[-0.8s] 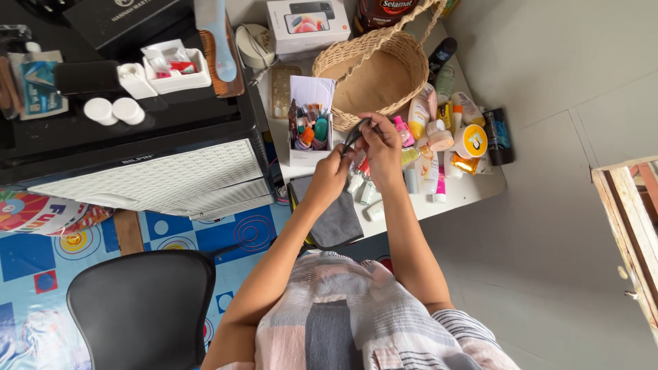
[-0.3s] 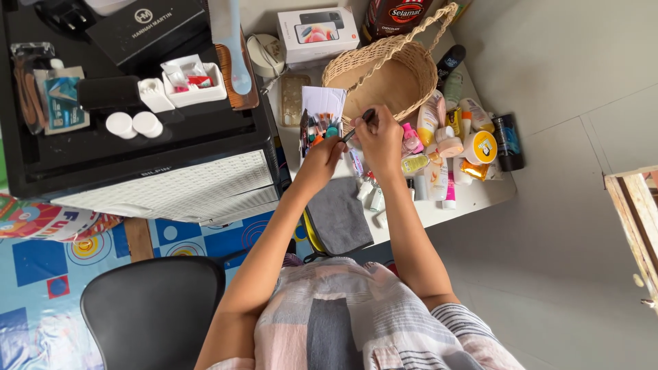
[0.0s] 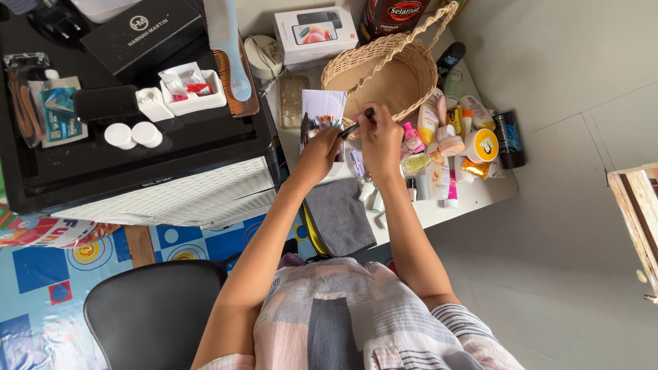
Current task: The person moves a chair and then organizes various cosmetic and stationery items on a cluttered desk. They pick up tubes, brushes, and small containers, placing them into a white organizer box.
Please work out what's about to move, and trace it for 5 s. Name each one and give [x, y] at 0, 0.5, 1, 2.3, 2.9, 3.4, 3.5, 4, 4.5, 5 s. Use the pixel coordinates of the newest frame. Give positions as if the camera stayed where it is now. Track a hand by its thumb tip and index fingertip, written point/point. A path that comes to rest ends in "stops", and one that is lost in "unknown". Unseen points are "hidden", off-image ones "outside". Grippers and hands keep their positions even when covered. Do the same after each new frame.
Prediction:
black looped strap-like item: [356, 125] [353, 132] [345, 138] [341, 149] [339, 146] [337, 141] [333, 142] [329, 144] [331, 140] [334, 143]
left hand: [341, 138]/[345, 140] [341, 144]/[346, 135] [331, 155]/[343, 146] [336, 164]/[336, 151] [324, 158]/[330, 143] [325, 138]/[329, 130] [321, 131]/[325, 117] [312, 126]/[324, 118] [321, 139]/[325, 128] [324, 146]/[329, 139]
right hand: [363, 119]/[363, 108] [361, 127]/[362, 114] [346, 137]/[349, 126] [342, 142]/[349, 124] [351, 138]/[343, 136] [356, 136]/[348, 135] [350, 140]/[344, 139] [336, 150]/[335, 146] [340, 144]/[339, 132] [344, 149]/[339, 133]

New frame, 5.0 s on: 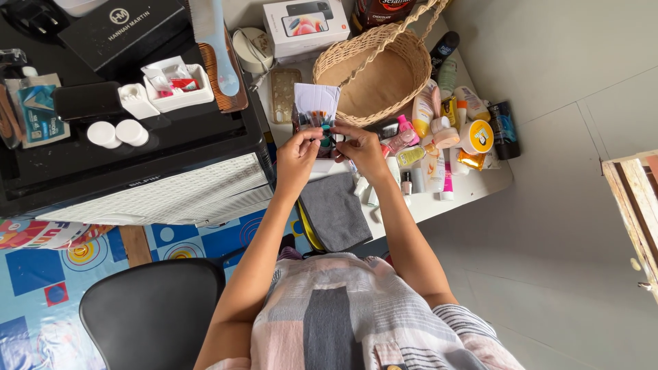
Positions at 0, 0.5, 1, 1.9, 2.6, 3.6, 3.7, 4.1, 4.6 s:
black looped strap-like item: [328, 138] [327, 146] [328, 151] [325, 150] hidden hidden hidden hidden hidden
small lilac cosmetic tube: hidden hidden hidden hidden [346, 156] [350, 146] [361, 130] [321, 143] [311, 145]
left hand: [318, 141]/[323, 134] [314, 148]/[324, 137] [316, 154]/[323, 142] [322, 153]/[325, 145] [311, 155]/[310, 141] [301, 158]/[301, 158] [298, 156]/[300, 155] [299, 154]/[298, 148] [302, 155]/[299, 153]
right hand: [338, 144]/[333, 127] [338, 146]/[332, 132] [338, 145]/[324, 141] [328, 148]/[328, 147] [353, 166]/[355, 158] [351, 158]/[352, 148] [366, 141]/[368, 131] [316, 152]/[317, 138] [306, 149]/[310, 147]

